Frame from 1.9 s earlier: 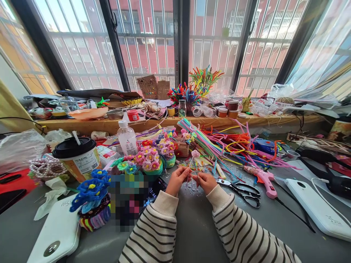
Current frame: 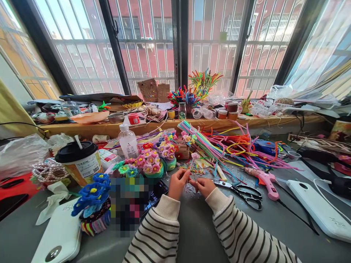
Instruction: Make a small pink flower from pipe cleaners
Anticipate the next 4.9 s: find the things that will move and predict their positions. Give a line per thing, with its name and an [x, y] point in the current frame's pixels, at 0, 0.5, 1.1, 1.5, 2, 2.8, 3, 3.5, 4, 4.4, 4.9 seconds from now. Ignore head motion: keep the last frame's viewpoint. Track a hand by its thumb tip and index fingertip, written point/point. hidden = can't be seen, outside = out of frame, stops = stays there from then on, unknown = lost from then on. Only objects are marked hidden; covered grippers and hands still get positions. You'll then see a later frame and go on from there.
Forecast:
left hand: [191, 172]/[192, 176] [186, 168]/[186, 172] [191, 171]/[188, 175] stops

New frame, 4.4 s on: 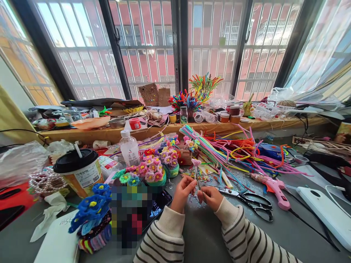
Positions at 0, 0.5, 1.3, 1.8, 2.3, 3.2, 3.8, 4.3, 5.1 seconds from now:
small pink pipe-cleaner flower: [196, 164] [193, 164] [193, 164] [198, 166] [198, 165] [203, 167] [202, 164] [196, 164] [200, 164]
left hand: [197, 181]/[193, 185] [196, 180]/[193, 185] [198, 182]/[195, 186] [200, 184]/[196, 188] [199, 183]/[195, 187] [199, 183]/[200, 186] stops
right hand: [197, 191]/[201, 204] [197, 191]/[204, 202] [198, 190]/[207, 198] [200, 188]/[203, 201] [201, 188]/[202, 202] [200, 187]/[204, 200] [201, 188]/[202, 201] [200, 188]/[199, 200] [200, 188]/[202, 197]

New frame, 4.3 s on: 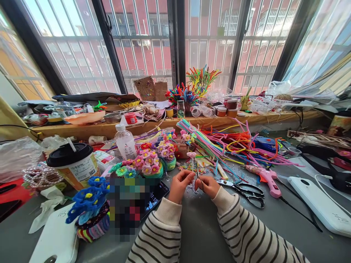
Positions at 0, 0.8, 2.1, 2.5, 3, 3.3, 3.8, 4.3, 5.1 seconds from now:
right hand: [196, 180]/[195, 190] [195, 180]/[198, 188] [194, 181]/[196, 191] [195, 184]/[195, 193] [192, 185]/[195, 192] [193, 186]/[192, 192] [192, 188]/[192, 198] [190, 189]/[198, 194] [195, 187]/[195, 197]

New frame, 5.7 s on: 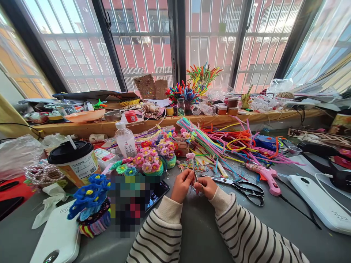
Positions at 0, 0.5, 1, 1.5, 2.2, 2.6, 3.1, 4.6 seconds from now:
small pink pipe-cleaner flower: [190, 157] [195, 157] [191, 157] [190, 154] [188, 154] [188, 154] [174, 157] [178, 171]
small silver scissors: [196, 179] [196, 178] [196, 179] [196, 178] [194, 180] [193, 181] [197, 174] [203, 173]
left hand: [194, 172]/[194, 181] [194, 173]/[193, 181] [195, 173]/[194, 182] [191, 171]/[193, 177] [192, 171]/[194, 175] [192, 171]/[193, 174] [186, 168]/[185, 168] [193, 171]/[195, 171]
right hand: [194, 184]/[197, 192] [193, 183]/[197, 193] [192, 184]/[200, 191] [191, 182]/[198, 190] [190, 184]/[194, 194] [188, 184]/[190, 196] [189, 181]/[190, 186] [198, 170]/[200, 178]

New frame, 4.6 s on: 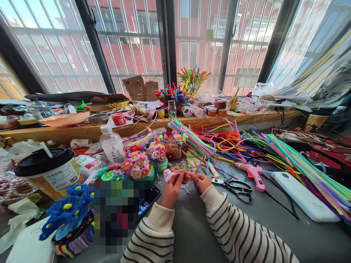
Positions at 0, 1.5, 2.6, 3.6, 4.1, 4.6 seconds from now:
small silver scissors: [195, 175] [193, 170] [195, 172] [194, 169] [195, 168] [209, 168]
left hand: [184, 174]/[187, 174] [183, 174]/[186, 172] [184, 176]/[184, 172] [188, 178]/[186, 179] [185, 176]/[186, 177] [170, 170]/[174, 177]
right hand: [190, 172]/[192, 181] [190, 174]/[189, 186] [195, 169]/[188, 182] [194, 171]/[190, 182] [191, 172]/[195, 181] [207, 169]/[208, 185]

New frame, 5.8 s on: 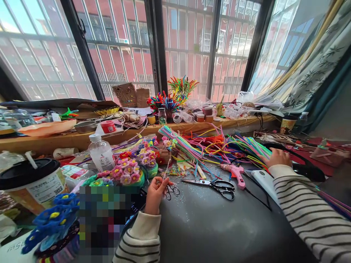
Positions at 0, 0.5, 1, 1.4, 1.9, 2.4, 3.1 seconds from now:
large bundle of green and multicolored pipe cleaners: [274, 159] [281, 159] [268, 148] [260, 143] [253, 151] [259, 155] [297, 132]
left hand: [169, 178]/[162, 183] [169, 179]/[163, 183] [170, 186]/[163, 181] [199, 162]/[199, 158] [213, 144]/[211, 143] [205, 149]/[203, 149] [205, 157]/[205, 157]
right hand: [256, 155]/[263, 153] [279, 159]/[284, 156] [267, 150]/[268, 145] [253, 145]/[251, 137] [243, 154]/[238, 147] [257, 158]/[253, 152] [300, 132]/[303, 129]

